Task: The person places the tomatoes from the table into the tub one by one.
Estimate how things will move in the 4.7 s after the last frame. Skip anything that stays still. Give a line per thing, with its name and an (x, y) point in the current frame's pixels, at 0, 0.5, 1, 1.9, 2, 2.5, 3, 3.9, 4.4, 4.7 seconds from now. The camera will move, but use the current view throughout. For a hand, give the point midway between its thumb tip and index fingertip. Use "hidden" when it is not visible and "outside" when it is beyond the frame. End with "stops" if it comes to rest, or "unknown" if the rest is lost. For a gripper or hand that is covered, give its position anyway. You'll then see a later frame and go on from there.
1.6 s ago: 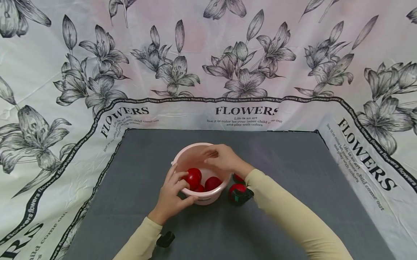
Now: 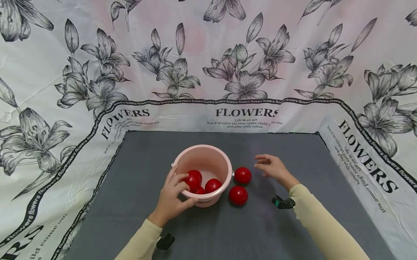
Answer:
red tomato: (242, 176) (241, 175) (241, 175) (241, 175) (242, 175) (251, 161) (245, 145) (206, 172) (201, 184) (202, 186)
right hand: (257, 161) (247, 170) (244, 170) (245, 169) (246, 169) (255, 155) (249, 140) (206, 168) (202, 184) (202, 182)

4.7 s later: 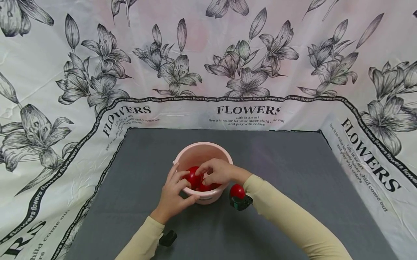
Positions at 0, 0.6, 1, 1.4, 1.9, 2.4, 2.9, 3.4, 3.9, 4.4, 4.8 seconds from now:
red tomato: (237, 192) (237, 192) (237, 192) (237, 192) (237, 192) (239, 192) (239, 193) (245, 187) (258, 161) (243, 140) (216, 147)
right hand: (203, 180) (205, 173) (230, 149) (259, 155) (255, 172) (241, 185) (239, 187) (246, 181) (259, 156) (244, 135) (218, 142)

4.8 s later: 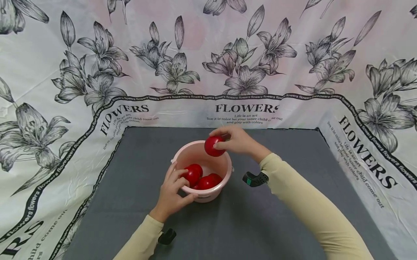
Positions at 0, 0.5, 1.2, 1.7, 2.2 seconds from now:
red tomato: (214, 146) (204, 159) (203, 165) (205, 167) (207, 167)
right hand: (216, 141) (203, 154) (203, 161) (202, 162) (206, 156)

